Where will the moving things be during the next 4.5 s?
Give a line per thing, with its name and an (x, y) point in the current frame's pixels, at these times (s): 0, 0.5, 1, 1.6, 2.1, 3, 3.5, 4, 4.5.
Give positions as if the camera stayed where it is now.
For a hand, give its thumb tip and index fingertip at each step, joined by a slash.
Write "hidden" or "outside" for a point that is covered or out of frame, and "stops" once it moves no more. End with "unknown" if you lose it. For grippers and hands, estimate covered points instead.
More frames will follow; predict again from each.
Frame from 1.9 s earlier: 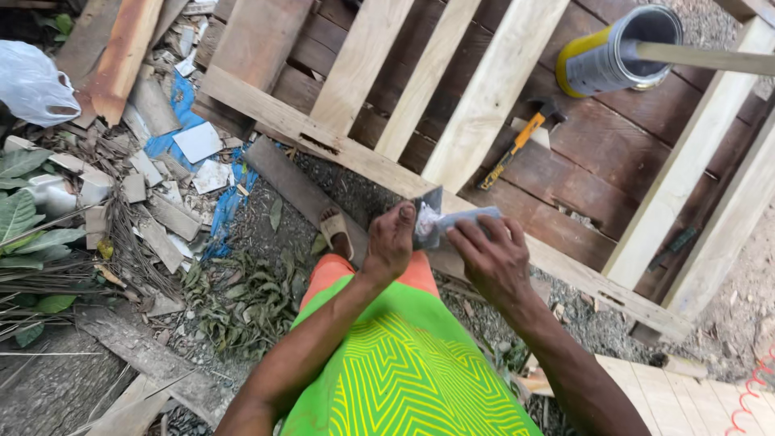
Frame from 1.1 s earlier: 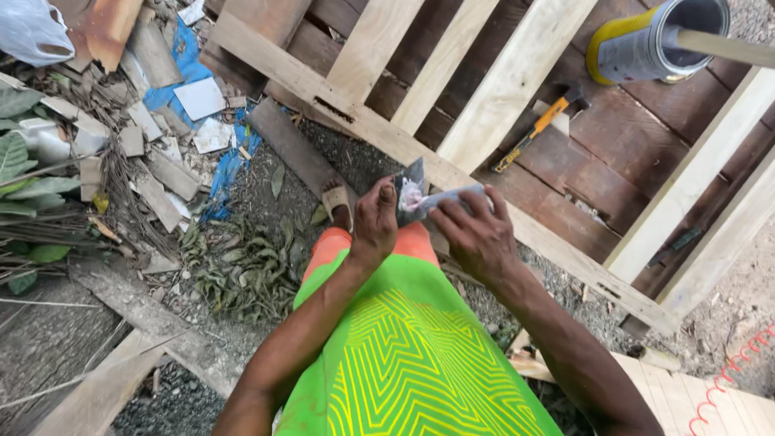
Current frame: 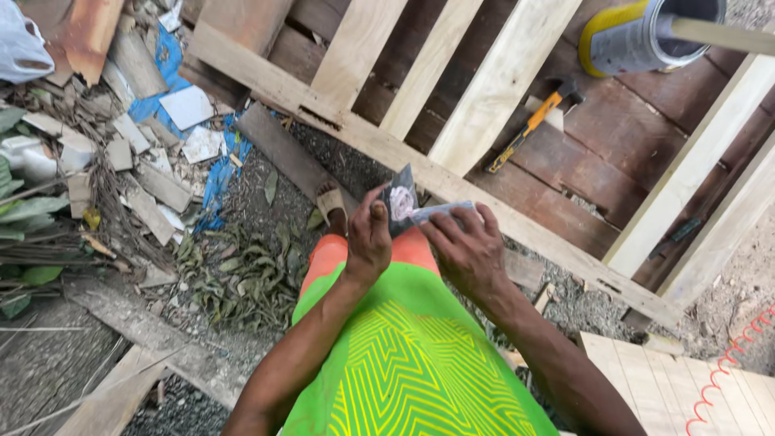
dark metal scraper plate with a lump of pink putty: (400, 201) (409, 207) (411, 195) (415, 203) (422, 193) (444, 251) (437, 222) (415, 187) (441, 208)
plain rectangular metal scraper blade: (441, 213) (448, 199) (449, 202) (459, 208) (465, 200) (513, 274) (508, 241) (506, 241) (477, 236)
left hand: (384, 201)/(393, 180) (388, 203)/(396, 184) (392, 202)/(402, 183) (401, 200)/(410, 179) (398, 187)/(415, 176) (418, 193)/(456, 218) (397, 186)/(440, 197) (366, 165)/(407, 166) (409, 191)/(439, 187)
right hand: (432, 235)/(425, 219) (435, 230)/(425, 212) (440, 236)/(432, 221) (452, 230)/(443, 214) (460, 227)/(449, 213) (515, 255)/(517, 253) (504, 250)/(516, 236) (516, 242)/(524, 228) (483, 231)/(495, 215)

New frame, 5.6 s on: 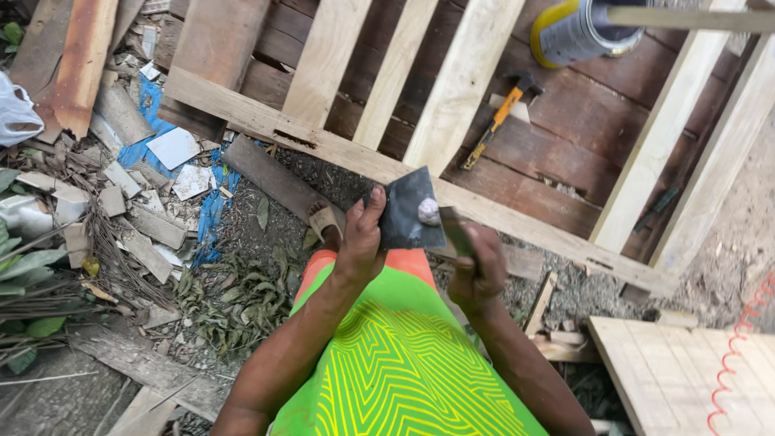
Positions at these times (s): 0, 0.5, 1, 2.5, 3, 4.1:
dark metal scraper plate with a lump of pink putty: (408, 210) (400, 184) (459, 162) (498, 185) (491, 183) (411, 260)
plain rectangular metal scraper blade: (457, 233) (474, 204) (511, 185) (563, 190) (543, 187) (489, 133)
left hand: (373, 191)/(394, 198) (378, 162)/(387, 183) (434, 152)/(438, 173) (480, 160)/(488, 178) (474, 160)/(485, 174) (383, 265)/(395, 254)
right hand: (454, 255)/(462, 234) (475, 240)/(463, 225) (528, 211)/(506, 204) (582, 200)/(579, 191) (561, 215)/(545, 204) (507, 149)/(490, 139)

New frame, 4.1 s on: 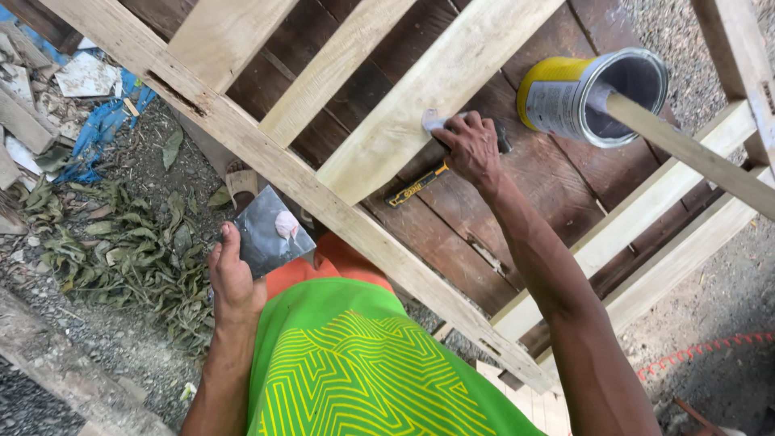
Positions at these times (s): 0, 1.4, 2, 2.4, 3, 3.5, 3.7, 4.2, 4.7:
dark metal scraper plate with a lump of pink putty: (269, 231) (247, 199) (238, 164) (211, 143) (171, 146) (180, 159) stops
plain rectangular metal scraper blade: (437, 122) (301, 218) (289, 185) (336, 177) (351, 184) (354, 182) (351, 198) (363, 204) (351, 197)
left hand: (224, 223)/(252, 216) (216, 186)/(236, 191) (209, 143)/(226, 162) (169, 129)/(192, 142) (140, 126)/(156, 128) (137, 132)/(165, 144) (137, 126)/(164, 133) (139, 124)/(169, 134) (148, 122)/(169, 131)
right hand: (448, 151)/(435, 130) (318, 235)/(302, 218) (305, 221)/(274, 202) (333, 203)/(328, 176) (328, 200)/(336, 173) (326, 202)/(337, 173) (327, 213)/(338, 185) (339, 220)/(347, 191) (332, 218)/(339, 190)

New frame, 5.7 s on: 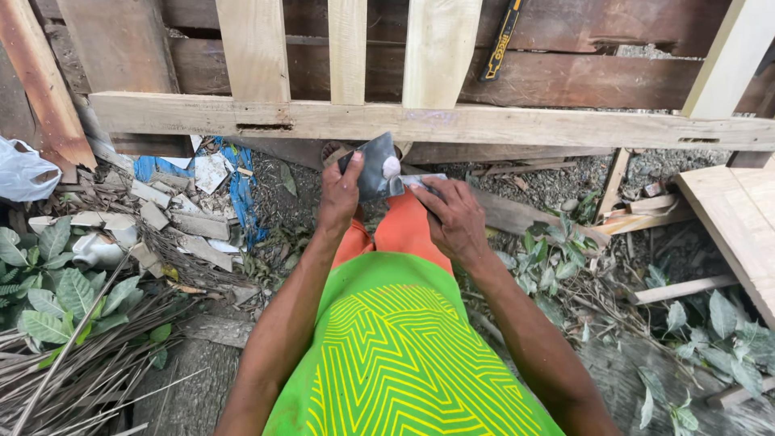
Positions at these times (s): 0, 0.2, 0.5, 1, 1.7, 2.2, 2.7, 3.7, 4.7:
dark metal scraper plate with a lump of pink putty: (375, 168) (382, 164) (394, 158) (398, 148) (333, 161) (323, 179) (332, 179) (337, 179) (396, 162)
plain rectangular metal scraper blade: (424, 183) (426, 182) (416, 189) (416, 174) (444, 134) (411, 145) (468, 148) (497, 151) (497, 167)
left hand: (358, 155)/(361, 172) (370, 151)/(374, 166) (382, 150)/(390, 150) (386, 140)/(395, 138) (303, 153)/(315, 156) (292, 173)/(301, 170) (302, 168)/(312, 165) (309, 164)/(316, 160) (377, 143)/(381, 144)
right hand: (425, 206)/(415, 187) (423, 208)/(411, 188) (423, 213)/(407, 194) (422, 202)/(409, 182) (439, 165)/(425, 137) (417, 169)/(410, 143) (463, 174)/(449, 146) (489, 179)/(482, 148) (491, 200)/(484, 170)

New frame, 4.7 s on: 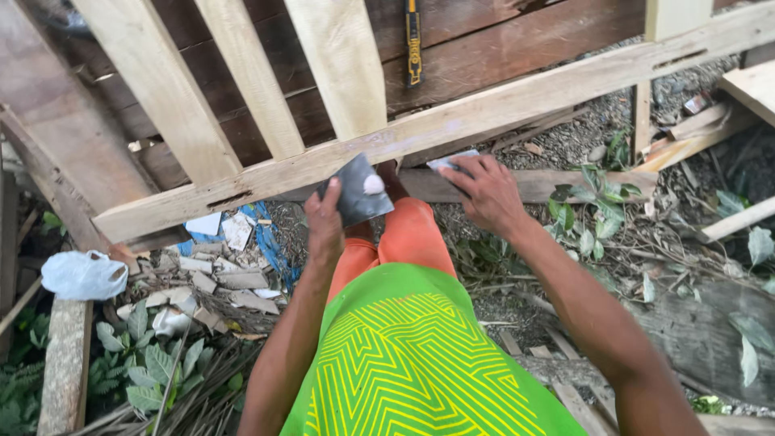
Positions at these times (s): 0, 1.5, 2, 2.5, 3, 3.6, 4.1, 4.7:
dark metal scraper plate with a lump of pink putty: (357, 191) (343, 202) (343, 203) (336, 216) (296, 240) (278, 252) (276, 251) (282, 262)
plain rectangular metal scraper blade: (453, 163) (476, 126) (491, 123) (426, 134) (361, 171) (321, 143) (318, 137) (282, 172)
left hand: (331, 181)/(339, 180) (308, 193)/(318, 183) (312, 196)/(322, 186) (306, 208)/(318, 202) (263, 243)/(274, 230) (247, 260)/(257, 244) (249, 261)/(258, 246) (256, 271)/(264, 257)
right hand: (460, 196)/(440, 172) (476, 156)/(456, 134) (494, 159)/(474, 133) (428, 159)/(424, 132) (365, 194)/(343, 175) (319, 171)/(300, 150) (321, 171)/(302, 147) (304, 191)/(273, 173)

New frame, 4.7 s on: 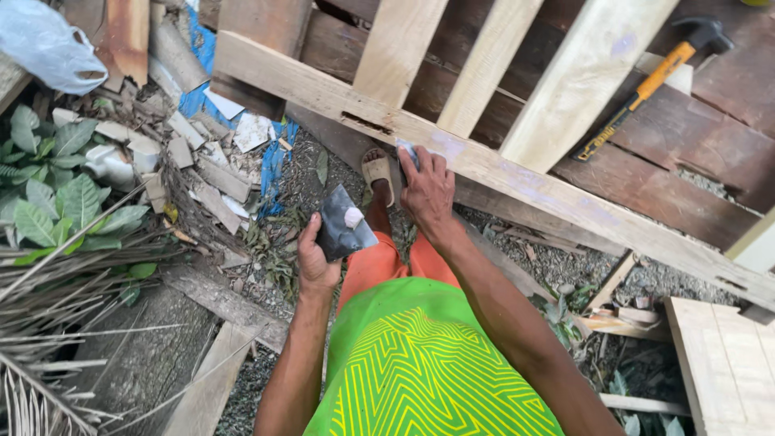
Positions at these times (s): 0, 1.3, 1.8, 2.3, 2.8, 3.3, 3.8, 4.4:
dark metal scraper plate with a lump of pink putty: (343, 225) (313, 235) (316, 236) (324, 196) (383, 175) (390, 188) (403, 232) (400, 246)
plain rectangular metal scraper blade: (407, 153) (357, 96) (352, 101) (349, 209) (431, 146) (474, 141) (465, 142) (460, 140)
left hand: (313, 214)/(329, 207) (283, 236)/(295, 225) (288, 237)/(298, 226) (296, 198)/(309, 189) (365, 169)/(380, 174) (373, 193)/(384, 193) (384, 240)/(388, 235) (383, 254)/(387, 247)
right hand: (408, 182)/(400, 148) (346, 127)/(337, 88) (338, 123)/(329, 90) (362, 218)/(336, 196) (460, 164)/(421, 168) (488, 151)/(460, 155) (475, 168)/(455, 159) (472, 161)/(450, 157)

